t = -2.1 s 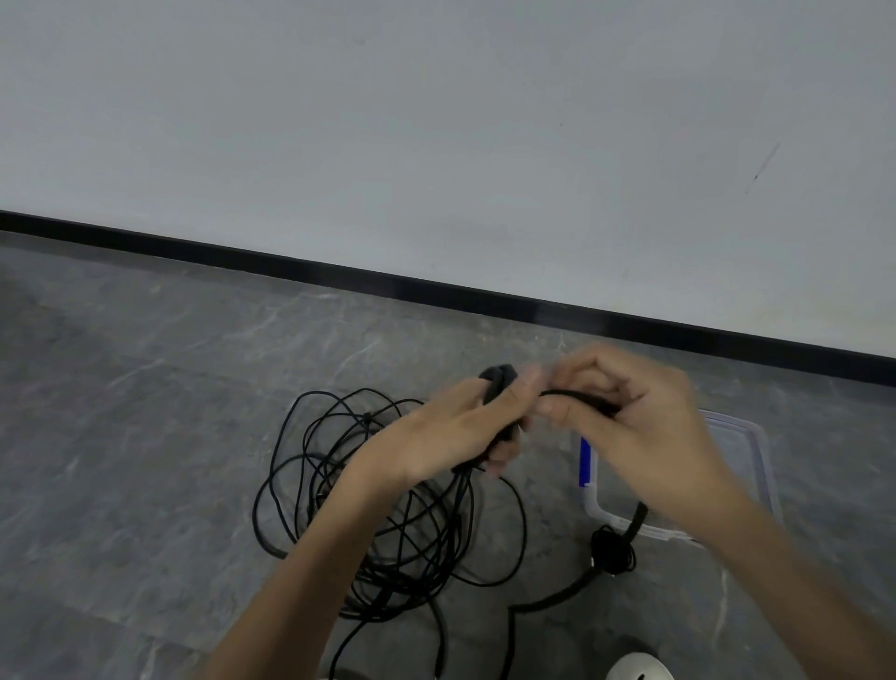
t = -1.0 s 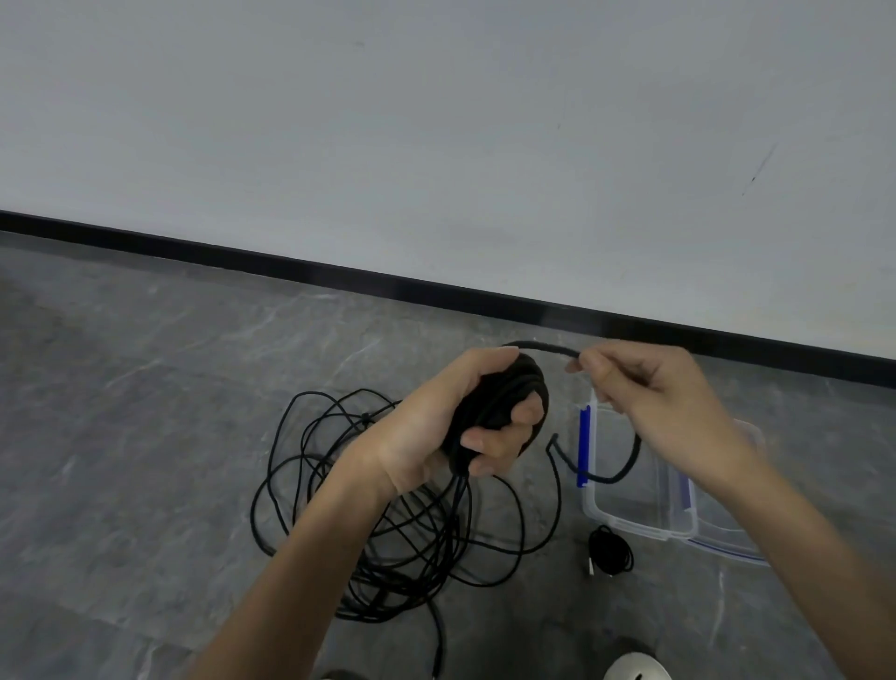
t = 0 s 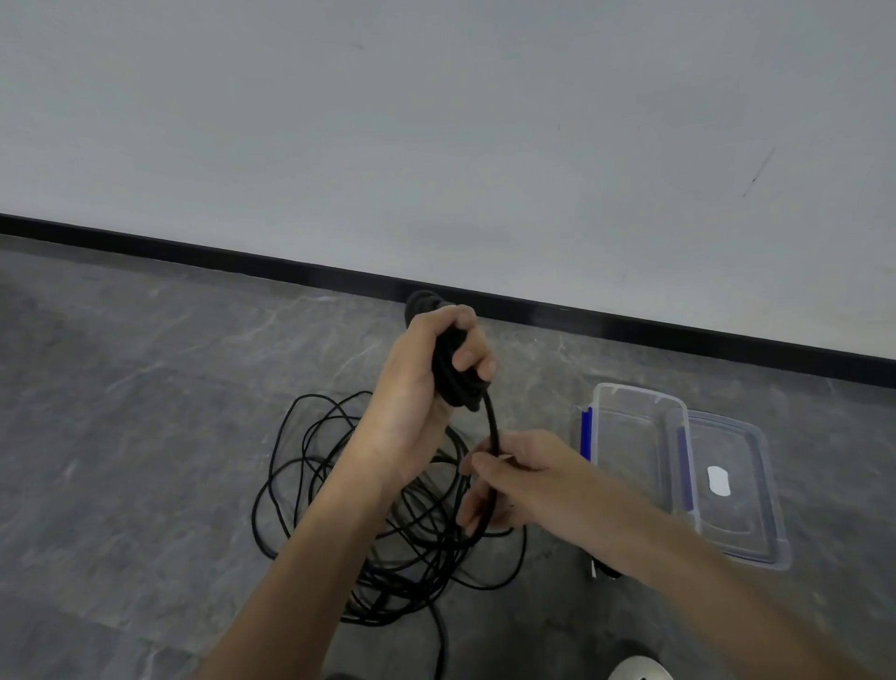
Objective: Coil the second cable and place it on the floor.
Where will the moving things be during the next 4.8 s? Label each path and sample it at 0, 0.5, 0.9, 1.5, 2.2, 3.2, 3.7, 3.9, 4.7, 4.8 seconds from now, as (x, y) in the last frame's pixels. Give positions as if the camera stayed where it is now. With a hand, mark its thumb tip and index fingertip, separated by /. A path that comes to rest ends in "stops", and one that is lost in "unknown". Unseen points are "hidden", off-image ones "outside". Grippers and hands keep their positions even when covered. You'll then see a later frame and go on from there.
long black cable: (449, 353) (422, 339) (398, 337) (471, 403) (511, 460) (499, 390) (505, 381) (491, 367) (449, 341) (450, 342)
left hand: (462, 313)/(470, 335) (437, 297)/(467, 335) (409, 292)/(442, 326) (535, 373)/(479, 445) (576, 435)/(555, 486) (518, 338)/(511, 381) (506, 335)/(518, 367) (509, 325)/(512, 348) (464, 301)/(480, 324) (466, 302)/(484, 327)
right hand: (472, 453)/(458, 471) (475, 427)/(467, 434) (481, 434)/(462, 443) (479, 452)/(485, 464) (557, 406)/(549, 400) (531, 409)/(495, 377) (513, 421)/(488, 393) (501, 424)/(476, 406) (477, 448)/(479, 440) (472, 452)/(482, 440)

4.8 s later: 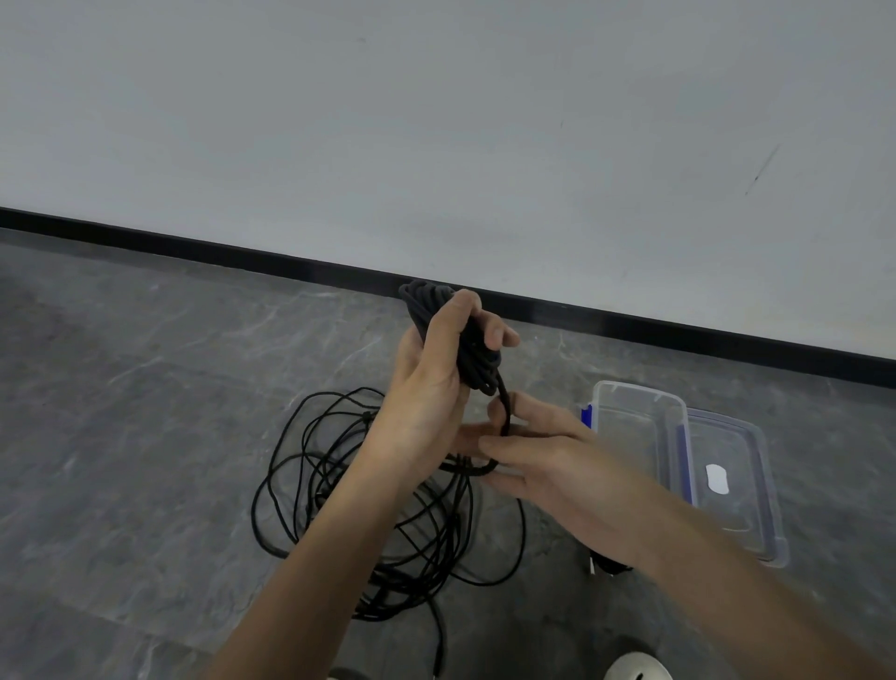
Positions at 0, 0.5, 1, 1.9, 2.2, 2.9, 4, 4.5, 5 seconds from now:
long black cable: (454, 336) (420, 324) (411, 323) (440, 359) (490, 419) (517, 421) (485, 364) (454, 339) (432, 328)
left hand: (470, 297)/(487, 322) (438, 283)/(449, 304) (443, 288)/(463, 318) (509, 365)/(473, 396) (531, 356)/(524, 457) (561, 372)/(549, 435) (489, 328)/(491, 345) (472, 316)/(478, 309) (479, 314)/(489, 321)
right hand: (474, 447)/(484, 435) (476, 437)/(448, 439) (485, 426)/(451, 438) (506, 433)/(483, 440) (522, 398)/(528, 398) (573, 354)/(554, 361) (514, 403)/(491, 381) (480, 463)/(463, 425) (465, 482)/(441, 460)

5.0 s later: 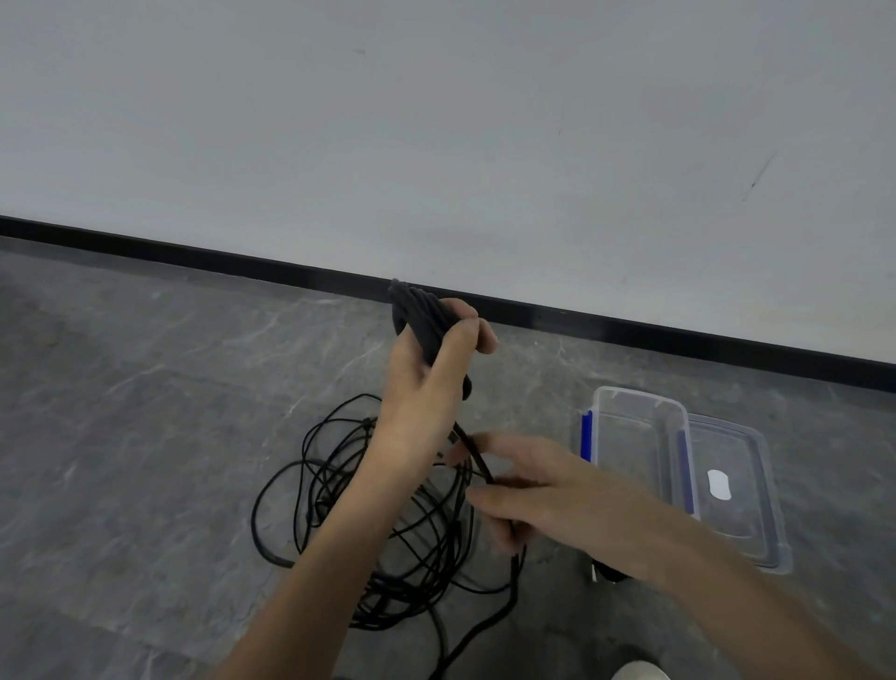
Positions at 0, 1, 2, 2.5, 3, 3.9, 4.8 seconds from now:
long black cable: (431, 336) (491, 423) (513, 451) (511, 435) (499, 404) (451, 347) (435, 338)
left hand: (477, 322)/(488, 330) (541, 378)/(509, 472) (560, 394)/(550, 488) (539, 368)/(542, 471) (533, 356)/(520, 412) (446, 297)/(466, 321) (487, 318)/(480, 360)
right hand: (465, 491)/(440, 468) (515, 441)/(509, 438) (563, 398)/(546, 388) (565, 394)/(530, 386) (542, 390)/(514, 407) (518, 467)/(486, 433) (493, 456)/(477, 475)

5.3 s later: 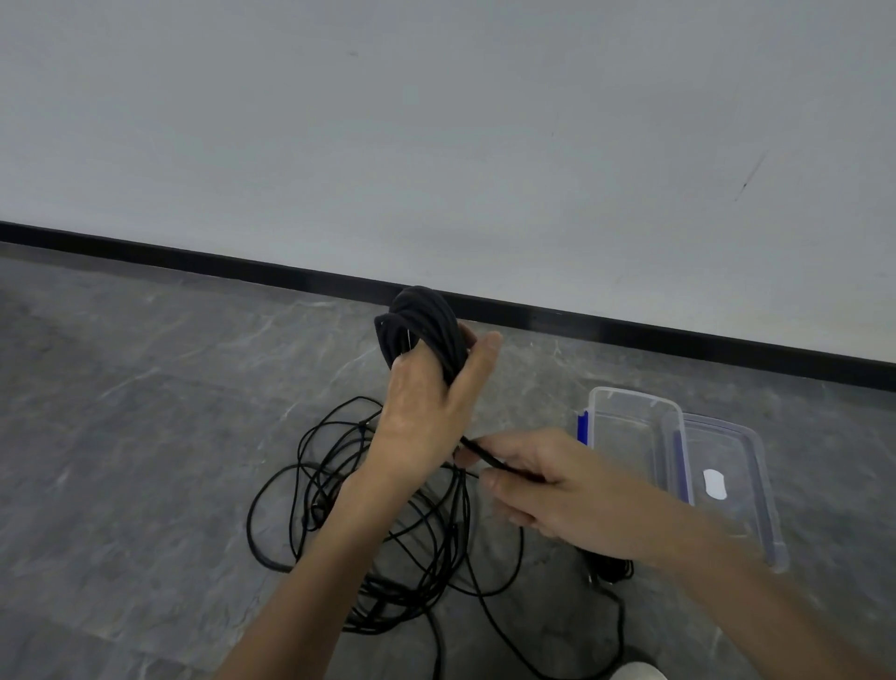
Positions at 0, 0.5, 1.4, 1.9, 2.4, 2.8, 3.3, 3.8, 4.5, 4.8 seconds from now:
long black cable: (424, 344) (406, 340) (501, 447) (510, 452) (538, 483) (521, 439) (509, 425) (498, 407) (487, 389) (465, 373)
left hand: (497, 331)/(484, 369) (442, 307)/(449, 354) (566, 418)/(545, 474) (578, 442)/(559, 493) (551, 539)/(563, 549) (548, 462)/(552, 484) (521, 436)/(539, 453) (509, 407)/(528, 422) (506, 373)/(515, 380) (484, 361)/(487, 358)
right hand: (479, 464)/(461, 469) (491, 459)/(466, 475) (542, 406)/(529, 401) (556, 389)/(544, 382) (547, 397)/(524, 424) (565, 347)/(516, 391) (565, 359)/(507, 361) (544, 360)/(481, 375) (526, 388)/(472, 380) (503, 398)/(461, 386)

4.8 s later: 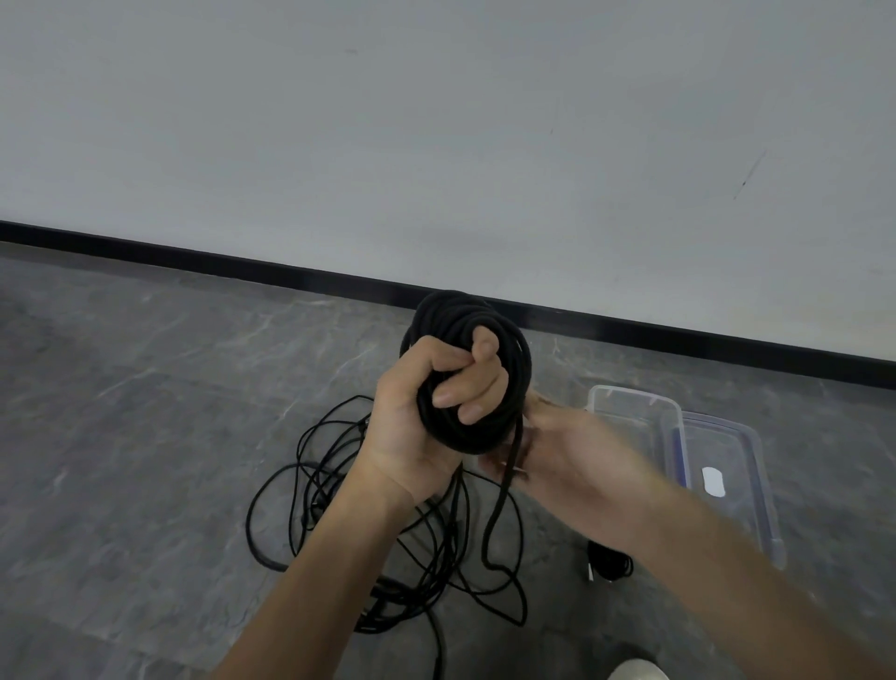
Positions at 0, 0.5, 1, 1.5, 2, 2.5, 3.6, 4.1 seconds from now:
long black cable: (468, 372) (458, 359) (439, 353) (441, 345) (446, 379) (454, 397) (474, 442) (502, 456)
left hand: (487, 359)/(491, 356) (477, 339)/(488, 337) (454, 326)/(458, 324) (511, 328)/(490, 375) (530, 352)/(488, 423) (510, 342)/(528, 432) (543, 414)/(531, 470) (553, 401)/(548, 492)
right hand: (505, 397)/(462, 385) (481, 432)/(456, 446) (460, 465)/(439, 447) (444, 504)/(418, 469) (472, 474)/(458, 489) (474, 458)/(462, 465) (540, 414)/(531, 406) (560, 395)/(526, 388)

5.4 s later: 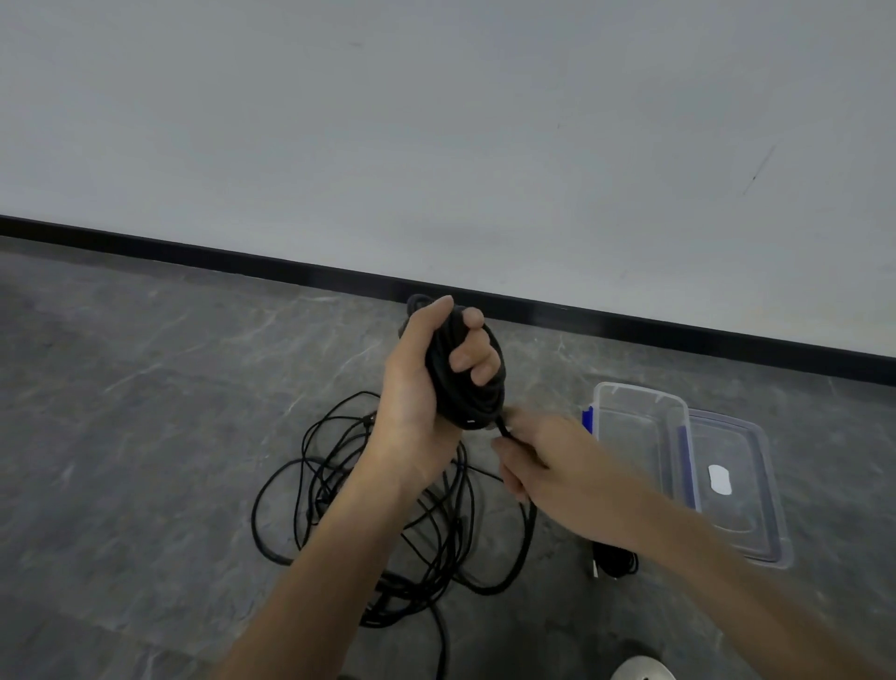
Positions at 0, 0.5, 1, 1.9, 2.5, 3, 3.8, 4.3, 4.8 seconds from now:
long black cable: (456, 363) (422, 340) (401, 330) (433, 357) (515, 457) (521, 457) (513, 415) (516, 408) (524, 398)
left hand: (454, 299)/(478, 330) (431, 296)/(445, 302) (433, 294)/(450, 318) (482, 318)/(491, 352) (596, 398)/(588, 490) (571, 419)/(578, 491) (549, 375)/(545, 438) (538, 367)/(555, 404) (528, 344)/(541, 379)
right hand: (495, 435)/(485, 454) (487, 430)/(465, 436) (502, 434)/(454, 422) (490, 450)/(471, 469) (548, 427)/(557, 415) (583, 380)/(575, 366) (563, 382)/(530, 351) (575, 334)/(515, 362) (580, 335)/(524, 353)

